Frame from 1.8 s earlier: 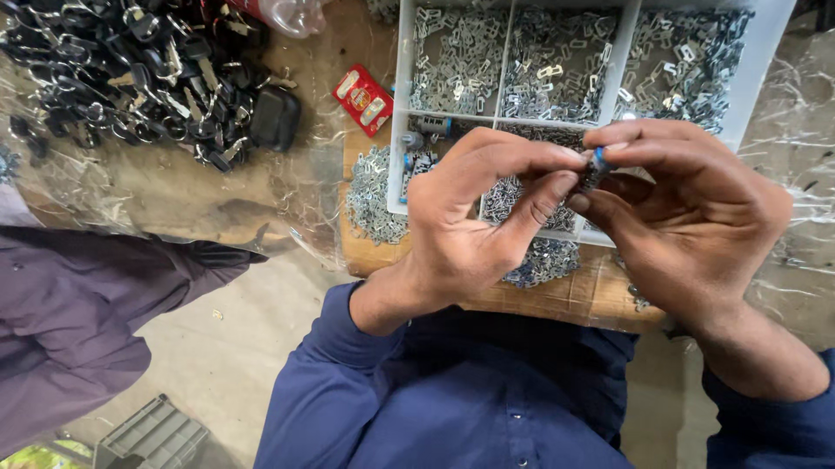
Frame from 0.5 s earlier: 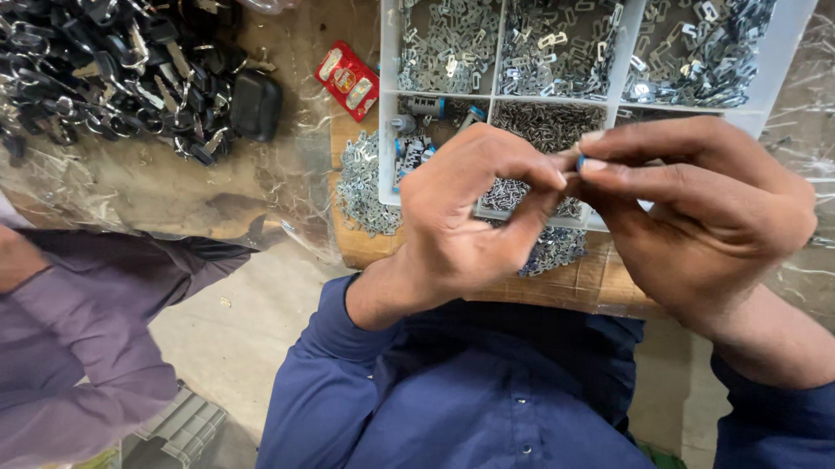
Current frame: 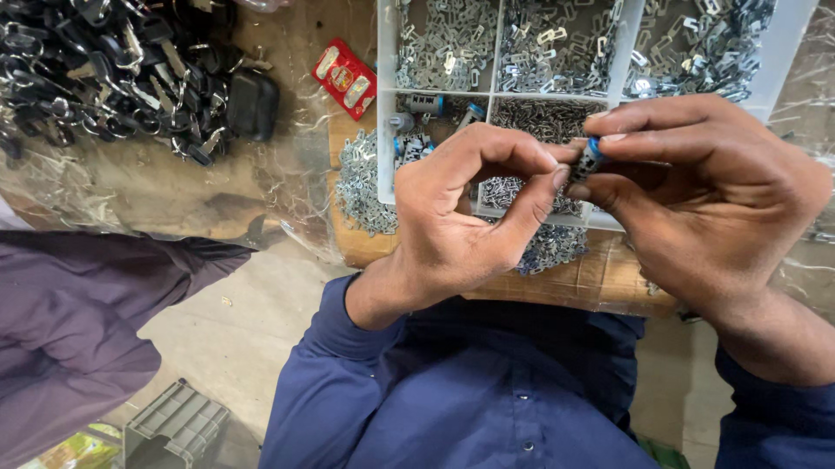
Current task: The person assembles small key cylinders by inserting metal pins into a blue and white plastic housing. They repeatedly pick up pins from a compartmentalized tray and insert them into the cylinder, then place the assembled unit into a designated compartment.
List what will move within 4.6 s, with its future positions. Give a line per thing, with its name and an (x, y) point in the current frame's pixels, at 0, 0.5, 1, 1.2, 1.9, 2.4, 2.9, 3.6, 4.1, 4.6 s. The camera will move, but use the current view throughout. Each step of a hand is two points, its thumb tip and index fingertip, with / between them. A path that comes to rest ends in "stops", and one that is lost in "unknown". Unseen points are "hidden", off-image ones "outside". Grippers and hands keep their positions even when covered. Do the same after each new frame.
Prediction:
grey lock cylinder with blue cap: (586, 162) (575, 162) (583, 161) (582, 163) (589, 179) (587, 185) (621, 130) (592, 171) (730, 120) (666, 352)
left hand: (553, 173)/(542, 164) (557, 175)/(534, 172) (557, 175)/(534, 171) (558, 173)/(529, 171) (557, 179)/(509, 188) (559, 179)/(509, 195) (554, 165)/(544, 140) (551, 182)/(539, 172) (567, 190)/(579, 162) outside
right hand: (591, 169)/(614, 147) (583, 170)/(595, 153) (587, 170)/(602, 147) (585, 170)/(605, 147) (571, 184)/(609, 163) (571, 193)/(614, 171) (606, 151)/(637, 108) (588, 174)/(625, 158) (713, 168)/(742, 107) (656, 346)/(692, 322)

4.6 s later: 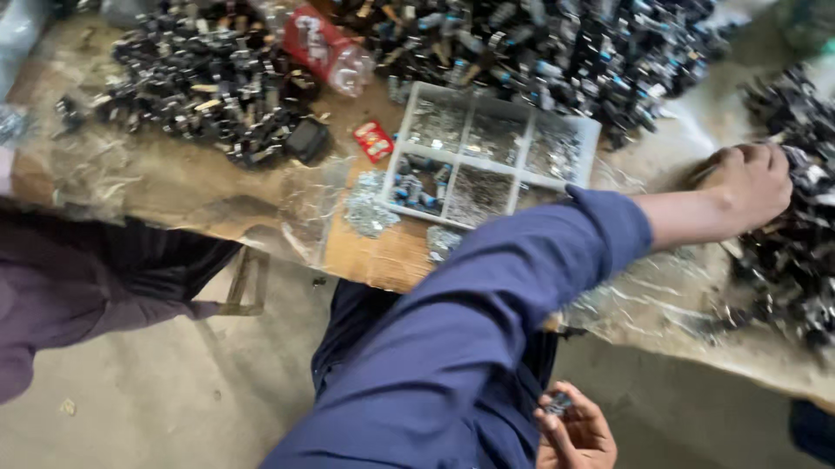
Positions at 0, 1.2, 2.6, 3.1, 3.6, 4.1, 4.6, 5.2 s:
grey lock cylinder with blue cap: (557, 405) (586, 358) (562, 359) (480, 366) (463, 357) (441, 375) (457, 368) (450, 361)
left hand: (833, 181)/(832, 149) (419, 386)/(429, 376) (455, 332)/(465, 304) (419, 332)/(431, 316) (427, 310)/(425, 300) (436, 374)/(432, 349) (399, 275)/(391, 243) (406, 291)/(390, 245)
right hand: (550, 401)/(572, 377) (579, 376)/(601, 361) (548, 372)/(580, 351) (471, 385)/(487, 353) (457, 372)/(470, 341) (438, 393)/(444, 357) (450, 381)/(460, 346) (445, 375)/(452, 344)

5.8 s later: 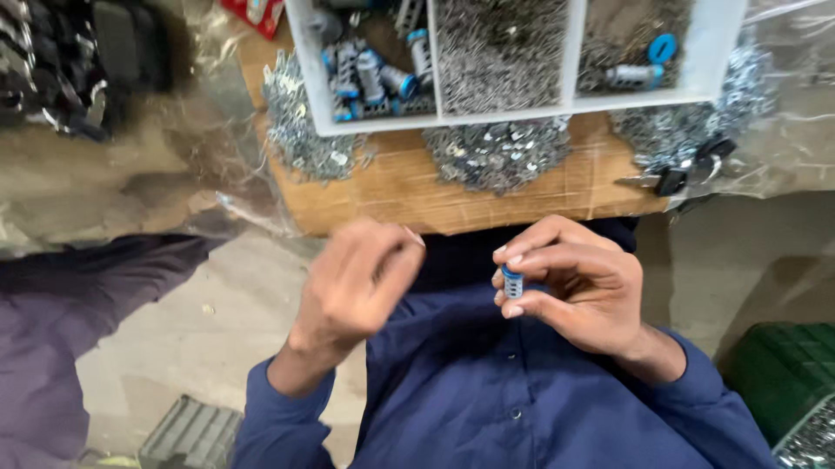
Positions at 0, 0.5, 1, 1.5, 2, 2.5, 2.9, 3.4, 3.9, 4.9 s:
grey lock cylinder with blue cap: (513, 281) (533, 257) (507, 296) (522, 272) (538, 255) (545, 259) (527, 252) (541, 298) (616, 264) (550, 254)
left hand: (415, 244)/(430, 231) (472, 266)/(468, 265) (504, 297)/(502, 279) (403, 232)/(414, 213) (534, 255)/(544, 248) (463, 238)/(459, 213) (455, 240)/(455, 231) (520, 278)/(546, 256) (581, 207)/(584, 154) (519, 273)/(523, 265)
right hand: (509, 295)/(510, 262) (527, 274)/(536, 235) (507, 308)/(506, 272) (517, 285)/(522, 250) (534, 275)/(545, 231) (539, 278)/(550, 241) (525, 272)/(536, 229) (542, 308)/(552, 275) (604, 280)/(626, 245) (549, 277)/(562, 233)

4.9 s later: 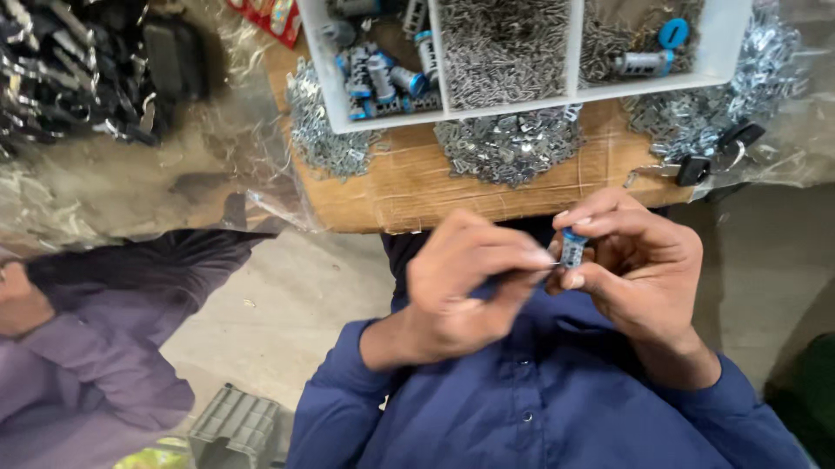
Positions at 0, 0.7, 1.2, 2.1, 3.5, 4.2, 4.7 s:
grey lock cylinder with blue cap: (571, 249) (572, 263) (567, 250) (605, 253) (790, 199) (536, 255) hidden
black-headed keys on a ring: (711, 158) (711, 158) (711, 158) (711, 158) (724, 163) (499, 279) hidden
left hand: (537, 267)/(538, 257) (505, 247)/(506, 225) (480, 258)/(496, 237) (492, 199)/(491, 176) (669, 183)/(674, 127) (516, 295)/(520, 261) unknown
right hand: (571, 272)/(583, 227) (575, 288)/(579, 242) (563, 271)/(575, 233) (596, 275)/(614, 236) (794, 212)/(793, 188) (548, 233)/(541, 215) (624, 113)/(636, 50)

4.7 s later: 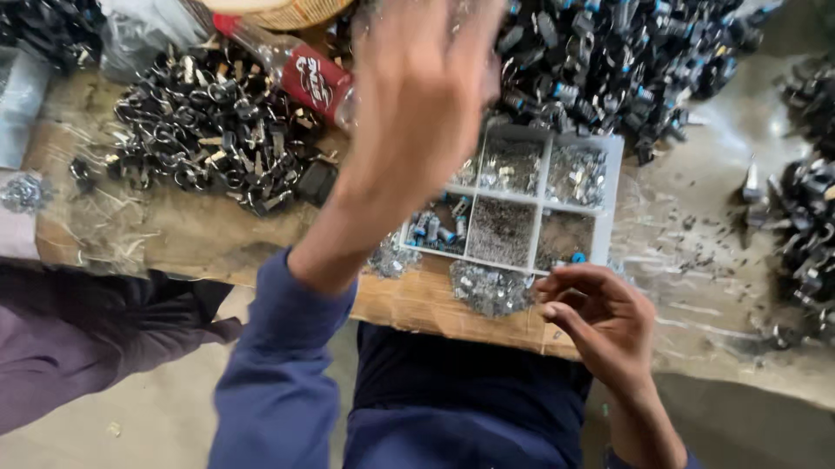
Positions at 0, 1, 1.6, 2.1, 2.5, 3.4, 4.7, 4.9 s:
grey lock cylinder with blue cap: hidden (562, 216) (530, 237) (540, 226) (533, 239) (526, 244) (529, 240) (544, 224)
left hand: (501, 23)/outside (498, 258)/(489, 246) (515, 237)/(516, 221) (503, 240)/(500, 232) (519, 236)/(518, 223) (507, 240)/(505, 228) stops
right hand: (553, 306)/(560, 276) (581, 214)/(570, 202) (524, 246)/(538, 219) (533, 237)/(553, 213) (529, 248)/(546, 227) (526, 250)/(538, 235) (532, 249)/(539, 227) (534, 240)/(552, 212)

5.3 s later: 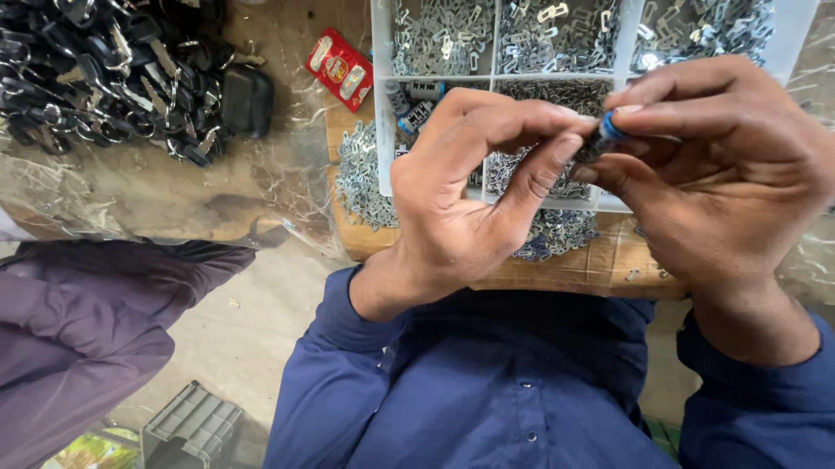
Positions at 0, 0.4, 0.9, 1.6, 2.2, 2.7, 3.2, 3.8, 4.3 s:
grey lock cylinder with blue cap: (599, 137) (600, 143) (592, 144) (593, 146) (623, 109) (617, 116) (612, 124) (607, 149) (594, 159)
left hand: (571, 137)/(563, 121) (575, 156)/(563, 140) (563, 161)/(542, 147) (565, 158)/(540, 149) (580, 131)/(560, 123) (566, 137)/(562, 126) (565, 151)/(560, 138) (573, 158)/(554, 144) (574, 162)/(537, 157)
right hand: (595, 147)/(632, 112) (589, 167)/(624, 140) (588, 161)/(614, 136) (577, 159)/(607, 136) (602, 142)/(653, 86) (605, 141)/(648, 98) (599, 143)/(648, 104) (587, 153)/(644, 139) (580, 170)/(623, 153)

